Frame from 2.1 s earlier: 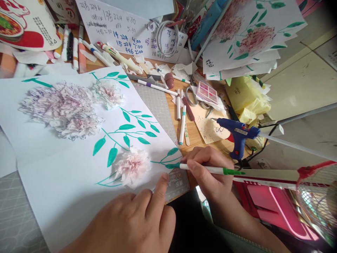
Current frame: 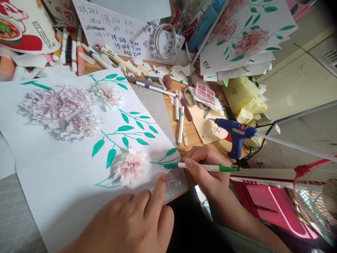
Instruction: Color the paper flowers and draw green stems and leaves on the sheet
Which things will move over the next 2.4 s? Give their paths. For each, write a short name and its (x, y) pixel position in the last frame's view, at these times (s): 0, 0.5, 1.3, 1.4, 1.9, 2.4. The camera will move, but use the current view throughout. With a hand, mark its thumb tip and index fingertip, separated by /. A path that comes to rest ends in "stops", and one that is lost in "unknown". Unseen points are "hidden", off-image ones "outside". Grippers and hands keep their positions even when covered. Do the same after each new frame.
green marker with white barrel: (204, 167) (212, 164) (212, 163) (214, 163) (224, 159) (232, 163)
left hand: (151, 209)/(154, 220) (151, 208)/(153, 223) (151, 212)/(151, 225) (149, 211)/(151, 225) (160, 211)/(156, 220) outside
right hand: (187, 161)/(191, 171) (195, 155)/(201, 166) (196, 155)/(201, 165) (199, 154)/(204, 166) (214, 151)/(219, 161) (227, 158)/(219, 154)

